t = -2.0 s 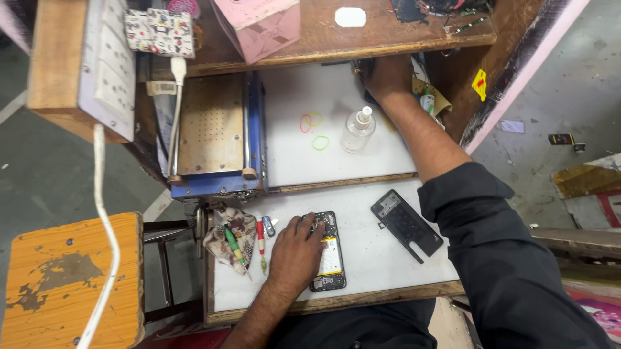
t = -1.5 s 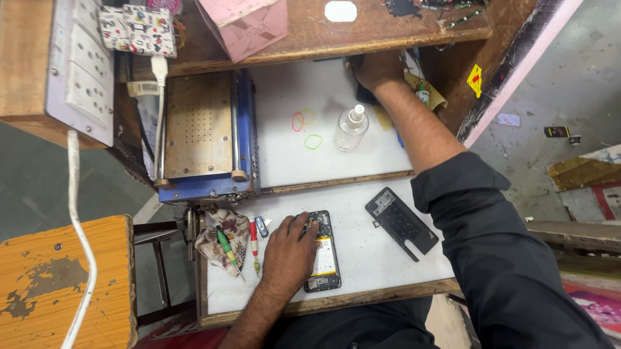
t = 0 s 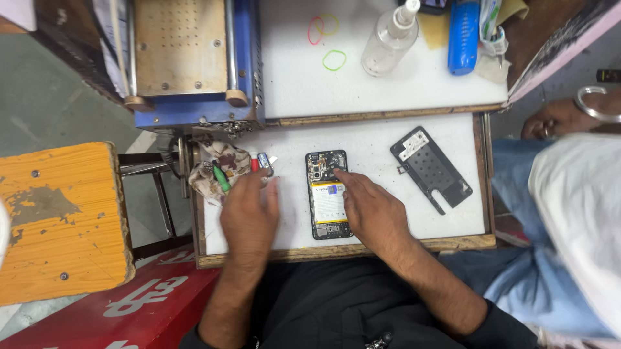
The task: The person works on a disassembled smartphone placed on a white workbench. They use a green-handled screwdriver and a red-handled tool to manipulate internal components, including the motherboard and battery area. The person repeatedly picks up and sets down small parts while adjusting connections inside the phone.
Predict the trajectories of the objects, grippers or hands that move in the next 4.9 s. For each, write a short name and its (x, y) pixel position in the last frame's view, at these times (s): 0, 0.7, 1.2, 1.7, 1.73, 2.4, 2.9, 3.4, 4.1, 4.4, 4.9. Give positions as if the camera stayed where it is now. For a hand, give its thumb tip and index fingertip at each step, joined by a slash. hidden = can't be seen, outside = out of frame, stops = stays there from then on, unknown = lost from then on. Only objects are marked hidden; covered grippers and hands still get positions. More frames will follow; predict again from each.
red-handled screwdriver: (255, 166) (248, 180) (244, 177) (226, 186) (226, 187) (242, 187) (249, 184) (256, 182) stops
small dark camera cover piece: (265, 164) (265, 164) (265, 164) (265, 164) (265, 164) (265, 164) (267, 168) (312, 169) (316, 166) stops
left hand: (277, 180)/(266, 170) (256, 199)/(246, 181) (256, 192)/(243, 175) (237, 201)/(230, 188) (236, 202)/(228, 189) (245, 211)/(230, 186) (271, 190)/(254, 160) (313, 181)/(313, 168) (320, 191)/(315, 162) (323, 198)/(320, 167) (329, 200)/(326, 169)
right hand: (348, 196)/(339, 172) (350, 204)/(340, 180) (349, 206)/(342, 183) (346, 211)/(343, 187) (345, 212)/(342, 188) (331, 229)/(331, 196) (339, 226)/(341, 193) (337, 231)/(339, 196) (339, 233)/(341, 200) (342, 232)/(344, 199) (333, 227)/(342, 190)

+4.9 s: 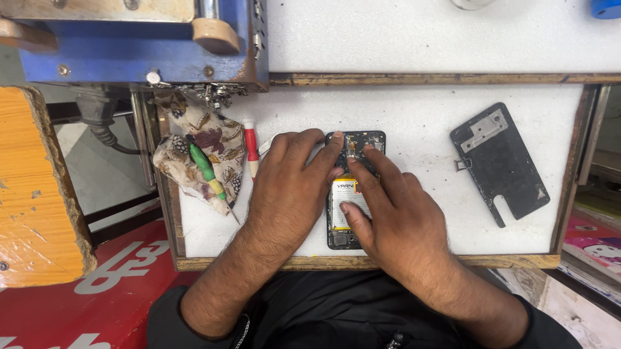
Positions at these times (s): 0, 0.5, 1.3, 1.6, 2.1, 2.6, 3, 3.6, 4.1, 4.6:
red-handled screwdriver: (252, 157) (252, 157) (262, 174) (296, 175) (387, 141) (391, 158) (399, 163) (253, 153) (269, 149) (268, 145)
left hand: (340, 174)/(340, 135) (322, 178)/(328, 141) (277, 189)/(254, 156) (309, 197)/(302, 166) (387, 157)/(388, 98) (384, 178)/(390, 123) (395, 182)/(407, 129) (273, 161)/(212, 121) (288, 156)/(231, 117) (288, 149)/(230, 116)
right hand: (343, 206)/(358, 163) (350, 202)/(348, 165) (354, 199)/(345, 165) (330, 214)/(337, 180) (306, 218)/(319, 212) (299, 215)/(308, 204) (299, 217)/(306, 201) (333, 194)/(327, 156) (345, 201)/(337, 162) (346, 204)/(339, 166)

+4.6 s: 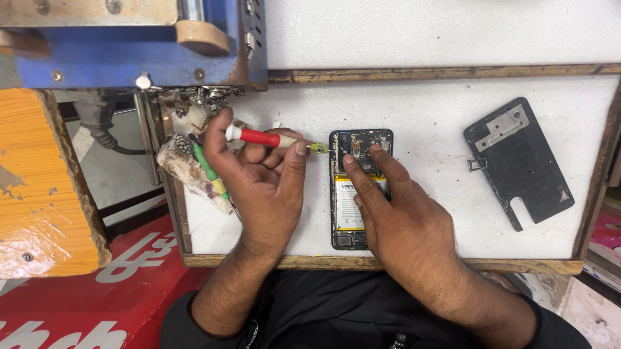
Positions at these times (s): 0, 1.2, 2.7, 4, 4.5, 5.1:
red-handled screwdriver: (275, 141) (286, 129) (359, 146) (330, 131) (228, 180) (246, 182)
left hand: (296, 145)/(236, 112) (309, 132)/(251, 107) (368, 159)/(385, 147) (340, 135)/(330, 112) (241, 179)/(175, 169) (257, 184)/(201, 166)
right hand: (356, 200)/(348, 162) (349, 198)/(339, 165) (357, 198)/(355, 177) (352, 196)/(344, 164) (495, 186)/(498, 176) (440, 185)/(449, 174)

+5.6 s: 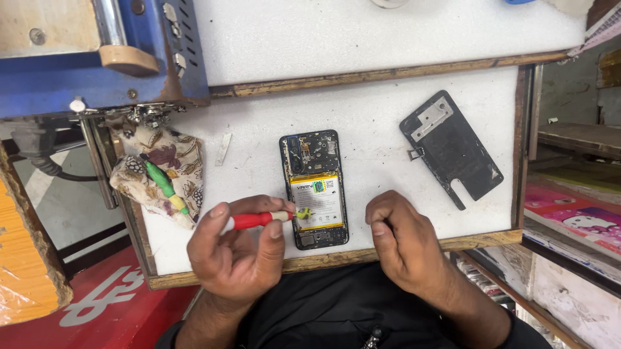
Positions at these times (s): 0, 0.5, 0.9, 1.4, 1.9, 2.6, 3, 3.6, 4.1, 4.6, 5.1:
red-handled screwdriver: (264, 219) (293, 229) (324, 245) (334, 249) (324, 262) (257, 181) (256, 185) (272, 174) (271, 168) (299, 165) hidden
left hand: (275, 226)/(222, 206) (305, 238)/(260, 213) (337, 253)/(302, 225) (350, 258)/(325, 239) (343, 265)/(324, 260) (277, 182)/(230, 168) (276, 184)/(227, 176) (290, 175)/(250, 170) (289, 170)/(251, 162) (307, 182)/(323, 166) (303, 158)/(316, 130)
right hand: (377, 222)/(378, 224) (359, 223)/(363, 221) (358, 243)/(367, 235) (359, 246)/(367, 236) (354, 259)/(361, 219) (360, 238)/(360, 226) (321, 221)/(313, 171) (321, 216)/(314, 176) (315, 217)/(309, 178) (318, 214)/(320, 182) (322, 203)/(316, 169)

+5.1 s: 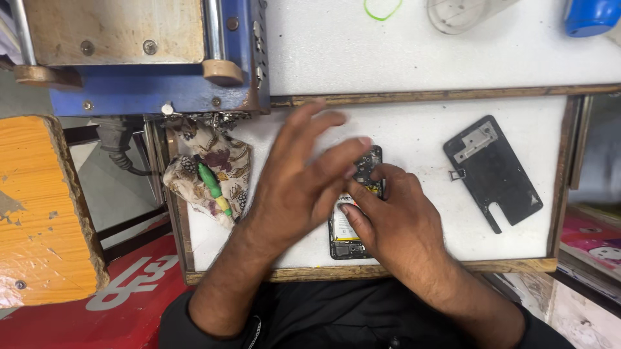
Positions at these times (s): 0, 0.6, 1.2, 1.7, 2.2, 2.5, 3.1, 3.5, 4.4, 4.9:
red-handled screwdriver: hidden hidden (306, 136) (314, 159) (355, 178) (340, 181) (292, 176) (269, 185) (339, 246) (344, 250)
left hand: (335, 167)/(355, 142) (306, 156)/(327, 131) (315, 135)/(314, 115) (325, 159)/(305, 127) (337, 202)/(346, 165) (332, 193)/(340, 165) (299, 184)/(293, 164) (281, 193)/(267, 170) (351, 256)/(328, 235) (354, 257)/(335, 242)
right hand: (346, 212)/(344, 178) outside unknown

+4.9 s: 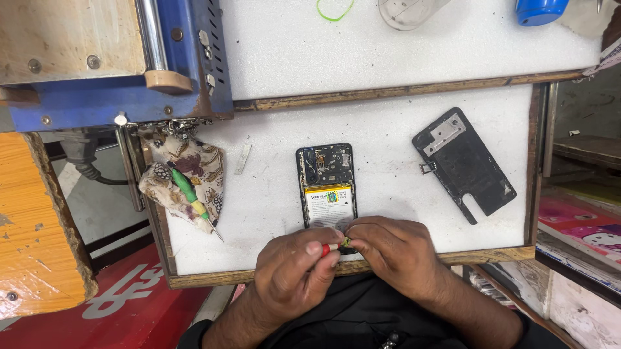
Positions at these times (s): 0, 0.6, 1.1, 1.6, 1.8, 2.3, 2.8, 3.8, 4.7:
red-handled screwdriver: (328, 248) (332, 248) (301, 184) (310, 187) (314, 189) hidden hidden (273, 187) hidden
left hand: (340, 255)/(316, 241) (342, 253)/(319, 246) (318, 186)/(290, 169) (318, 194)/(315, 179) (319, 201)/(339, 185) (317, 196)/(332, 175) (320, 185)/(317, 164) (288, 188)/(253, 167) (297, 208)/(313, 197)
right hand: (349, 244)/(354, 231) (343, 247)/(349, 217) (324, 246)/(334, 191) (325, 248)/(335, 196) (326, 246)/(338, 198) (326, 243)/(336, 196) (327, 239)/(333, 193) (336, 235)/(340, 192) (380, 224)/(373, 210)

